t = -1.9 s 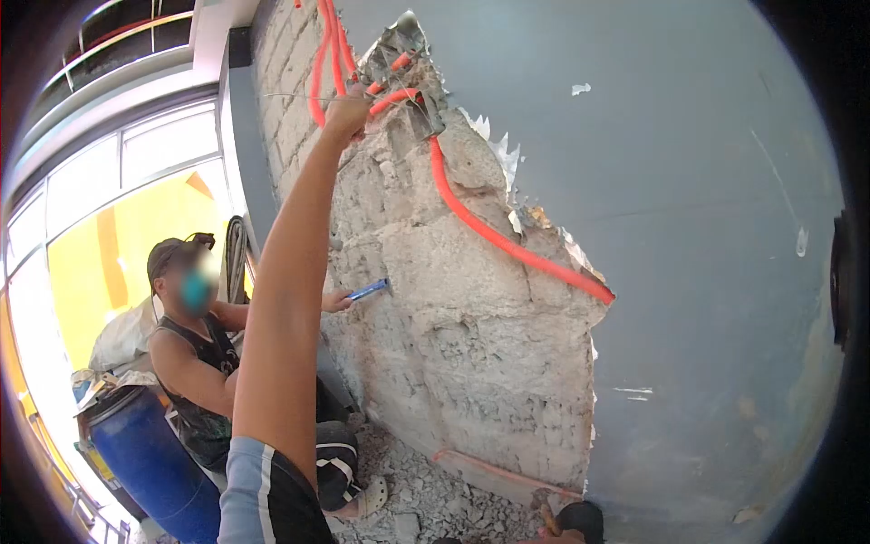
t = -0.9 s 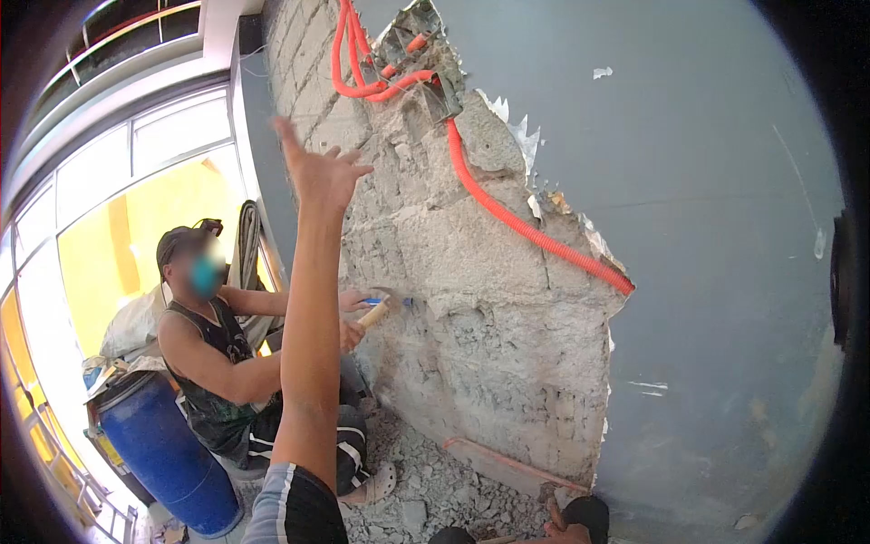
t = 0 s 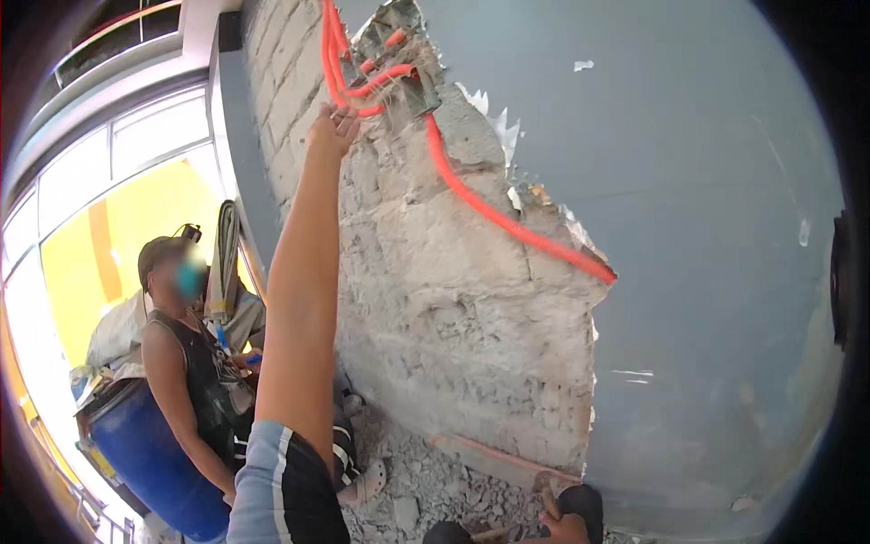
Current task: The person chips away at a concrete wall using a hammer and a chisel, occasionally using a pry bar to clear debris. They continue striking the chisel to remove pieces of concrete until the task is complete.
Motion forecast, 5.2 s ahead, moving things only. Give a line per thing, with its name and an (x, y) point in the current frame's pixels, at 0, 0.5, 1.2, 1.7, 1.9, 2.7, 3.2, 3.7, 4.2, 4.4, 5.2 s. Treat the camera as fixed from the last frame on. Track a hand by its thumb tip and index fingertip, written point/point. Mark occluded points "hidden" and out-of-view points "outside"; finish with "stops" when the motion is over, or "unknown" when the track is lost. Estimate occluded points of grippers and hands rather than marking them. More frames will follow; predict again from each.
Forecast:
claw hammer with wooden handle: (551, 503) (548, 506) (549, 504) (542, 462) (540, 424) (455, 302) (441, 277) (478, 369) (460, 350) (450, 297) (470, 309)
white-sleeved chisel: (489, 534) (489, 534) (495, 515) (418, 347) (417, 312) (433, 310) (436, 307) (436, 306) (435, 305) (433, 307) (429, 347)
left hand: (325, 104)/(340, 102) (381, 387)/(391, 386) (496, 524)/(489, 522) (416, 357)/(419, 362) (420, 318)/(419, 324) (439, 320)/(431, 317) (441, 318)/(431, 313) (442, 319)/(431, 316) (441, 319)/(432, 321) (440, 318)/(431, 320) (431, 353)/(425, 358)
right hand: (547, 513)/(549, 532) (540, 517)/(552, 535) (539, 517)/(551, 529) (544, 471)/(541, 493) (542, 433)/(537, 450) (456, 331)/(467, 334) (429, 295)/(461, 295) (406, 290)/(445, 293) (392, 263)/(433, 278) (434, 306)/(467, 309) (462, 320)/(484, 333)

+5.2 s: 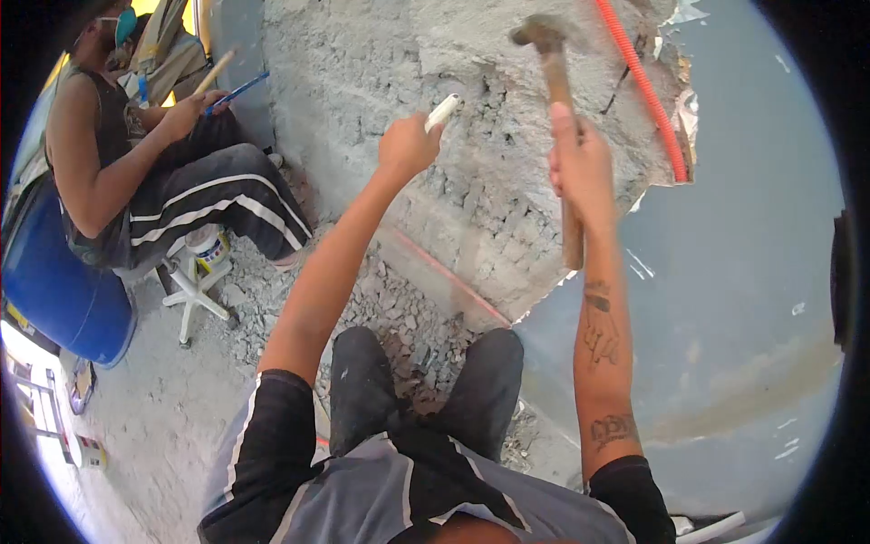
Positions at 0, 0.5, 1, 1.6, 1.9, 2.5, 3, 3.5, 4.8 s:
claw hammer with wooden handle: (560, 102) (591, 172) (583, 159) (521, 123) (517, 127) (526, 143) (557, 174) (531, 93) (602, 204)
white-sleeved chisel: (439, 116) (478, 89) (470, 81) (465, 81) (465, 82) (451, 90) (441, 73) (453, 80) (459, 119)
left hand: (439, 124)/(424, 127) (468, 105)/(460, 88) (460, 99)/(452, 80) (456, 101)/(447, 83) (458, 102)/(448, 87) (452, 108)/(438, 103) (443, 86)/(434, 92) (455, 99)/(442, 96) (457, 138)/(437, 140)
right hand: (552, 108)/(551, 135) (596, 188)/(552, 191) (570, 169)/(535, 155) (513, 131)/(506, 162) (516, 123)/(498, 141) (518, 151)/(511, 184) (531, 180)/(523, 189) (501, 114)/(510, 111) (590, 216)/(557, 229)

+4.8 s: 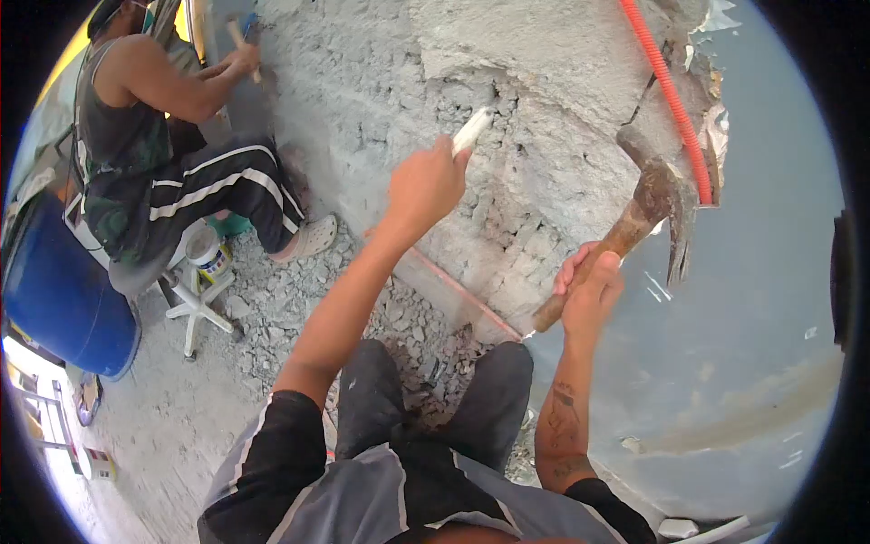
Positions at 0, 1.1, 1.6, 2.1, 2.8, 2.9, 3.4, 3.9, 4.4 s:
claw hammer with wooden handle: (625, 234) (596, 77) (652, 74) (550, 156) (572, 183) (528, 140) (609, 193) (624, 179) (566, 175)
white-sleeved chisel: (469, 132) (461, 84) (460, 87) (430, 147) (484, 96) (478, 98) (483, 92) (474, 94) (456, 110)
left hand: (466, 153)/(445, 155) (462, 102)/(442, 106) (460, 103)/(440, 106) (430, 160)/(414, 162) (472, 118)/(456, 108) (472, 119)/(456, 109) (471, 113)/(455, 103) (465, 113)/(451, 108) (453, 129)/(436, 132)
right hand: (613, 249)/(576, 258) (547, 91)/(528, 111) (607, 71)/(564, 100) (553, 158)/(535, 197) (549, 186)/(527, 184) (529, 154)/(523, 171) (597, 202)/(561, 193) (575, 149)/(544, 169) (564, 180)/(535, 209)

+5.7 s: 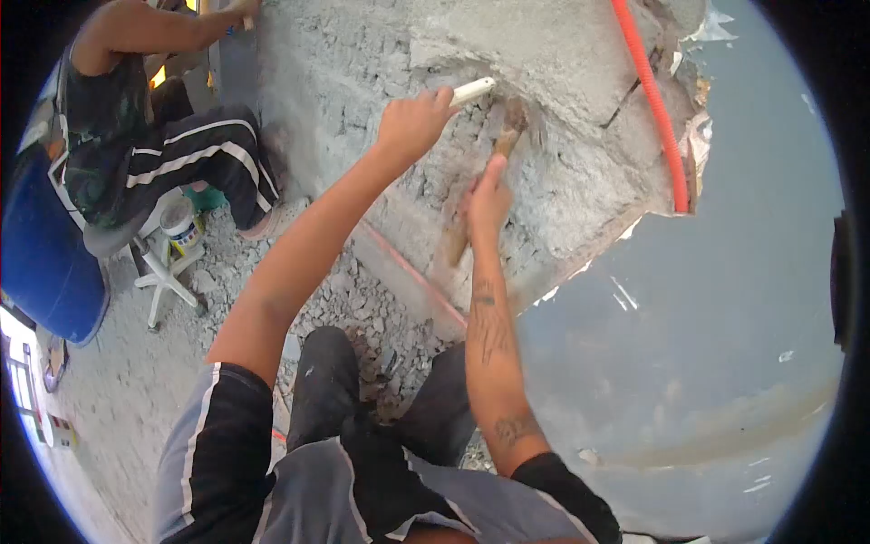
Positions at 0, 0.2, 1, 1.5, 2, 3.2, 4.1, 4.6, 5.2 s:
claw hammer with wooden handle: (499, 155) (525, 211) (534, 197) (513, 67) outside outside (531, 196) (499, 138) (513, 146)
white-sleeved chisel: (468, 94) (470, 94) (409, 102) (442, 80) (435, 77) (449, 90) (467, 95) (468, 91) (462, 86)
left hand: (460, 107)/(441, 95) (460, 110)/(440, 100) (408, 120)/(395, 123) (437, 90)/(436, 107) (433, 89)/(437, 107) (445, 96)/(444, 111) (460, 116)/(439, 117) (464, 109)/(444, 107) (457, 104)/(437, 104)
right hand: (496, 161)/(474, 183) (525, 220)/(483, 222) (524, 215)/(514, 227) (514, 83)/(533, 104) outside outside/(476, 2) (534, 202)/(501, 219) (497, 154)/(496, 166) (497, 143)/(489, 166)

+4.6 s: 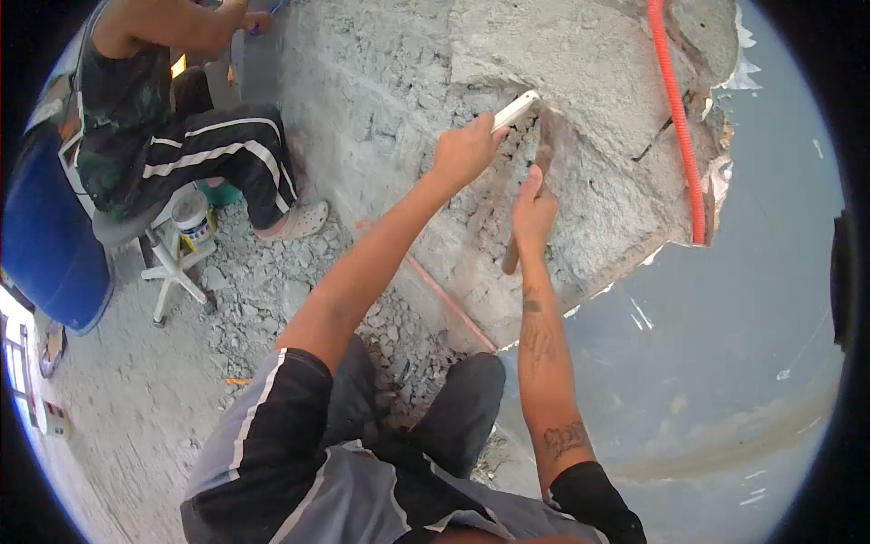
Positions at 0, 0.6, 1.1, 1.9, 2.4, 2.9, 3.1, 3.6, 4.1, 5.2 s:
claw hammer with wooden handle: (540, 163) (550, 171) (551, 185) (549, 213) (530, 173) (452, 344) (417, 370) (402, 358) (398, 378) (605, 176)
white-sleeved chisel: (511, 113) (505, 108) (491, 127) (506, 115) (502, 110) (419, 267) (391, 290) (312, 322) (271, 319) (386, 170)
left hand: (506, 131)/(487, 127) (499, 125)/(479, 122) (484, 144)/(465, 143) (495, 132)/(477, 125) (496, 124)/(477, 122) (424, 281)/(406, 275) (382, 302)/(374, 287) (302, 343)/(302, 344) (263, 335)/(256, 327) (380, 181)/(373, 186)
right hand: (539, 179)/(533, 188) (537, 167)/(525, 188) (548, 188)/(520, 206) (553, 217)/(517, 194) (541, 166)/(511, 198) (444, 331)/(439, 348) (427, 341)/(427, 348) (411, 345)/(402, 347) (407, 360)/(398, 364) (561, 167)/(543, 181)

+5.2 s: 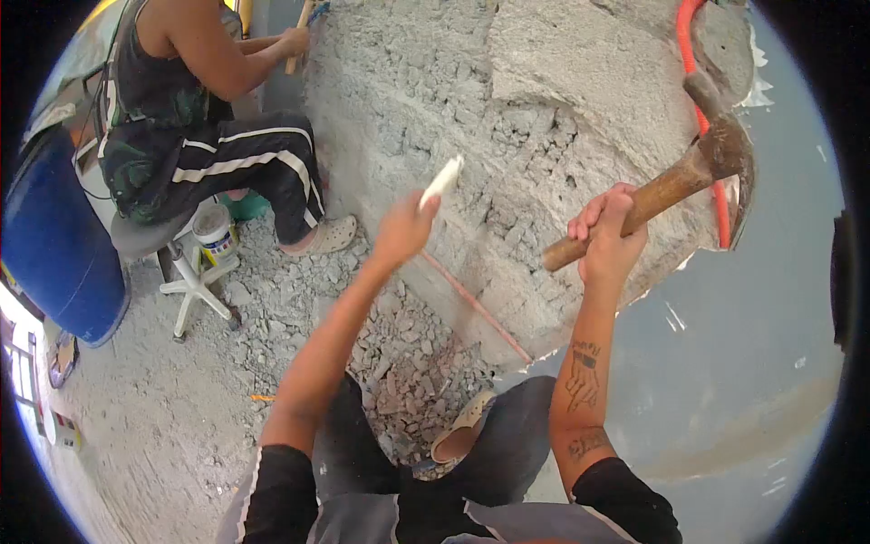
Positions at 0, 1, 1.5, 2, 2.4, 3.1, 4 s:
claw hammer with wooden handle: (659, 193) (566, 73) (549, 86) (541, 91) (547, 87) (553, 67) (571, 209)
white-sleeved chisel: (439, 184) (494, 86) (493, 88) (493, 91) (493, 91) (474, 109) (485, 93)
left hand: (435, 194)/(424, 199) (495, 102)/(478, 107) (494, 106)/(478, 110) (496, 106)/(477, 108) (495, 109)/(477, 111) (476, 116)/(458, 122) (482, 107)/(473, 116)
right hand: (624, 184)/(605, 197) (563, 80)/(577, 96) (547, 99)/(563, 109) (539, 96)/(557, 112) (556, 83)/(562, 99) (546, 77)/(569, 106) (576, 214)/(543, 221)

